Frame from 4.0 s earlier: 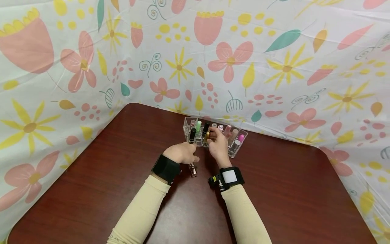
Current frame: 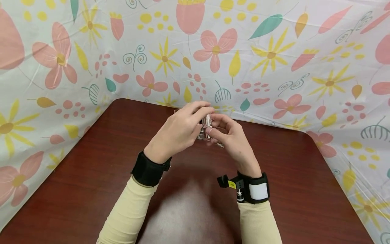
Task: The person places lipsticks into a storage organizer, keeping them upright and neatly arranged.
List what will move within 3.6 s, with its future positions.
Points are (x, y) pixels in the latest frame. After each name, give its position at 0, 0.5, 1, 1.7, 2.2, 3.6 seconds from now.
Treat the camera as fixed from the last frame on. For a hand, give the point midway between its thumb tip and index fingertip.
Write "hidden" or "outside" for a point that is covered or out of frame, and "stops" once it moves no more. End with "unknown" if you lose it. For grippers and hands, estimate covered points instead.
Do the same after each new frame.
metallic rose-silver lipstick: (208, 126) (212, 131) (208, 136) (225, 125) hidden hidden
left hand: (213, 118) (225, 125) (221, 132) (213, 132) stops
right hand: (213, 124) (219, 116) (216, 123) (229, 123) (226, 122) (227, 128)

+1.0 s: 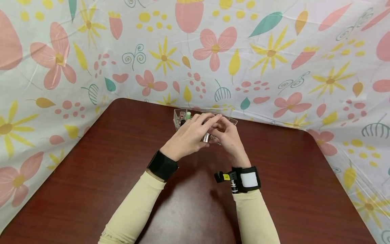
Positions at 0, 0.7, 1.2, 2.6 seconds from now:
metallic rose-silver lipstick: (208, 135) (225, 124) hidden hidden
left hand: (221, 131) (213, 132) stops
right hand: (216, 122) (229, 122) (226, 121) (226, 127)

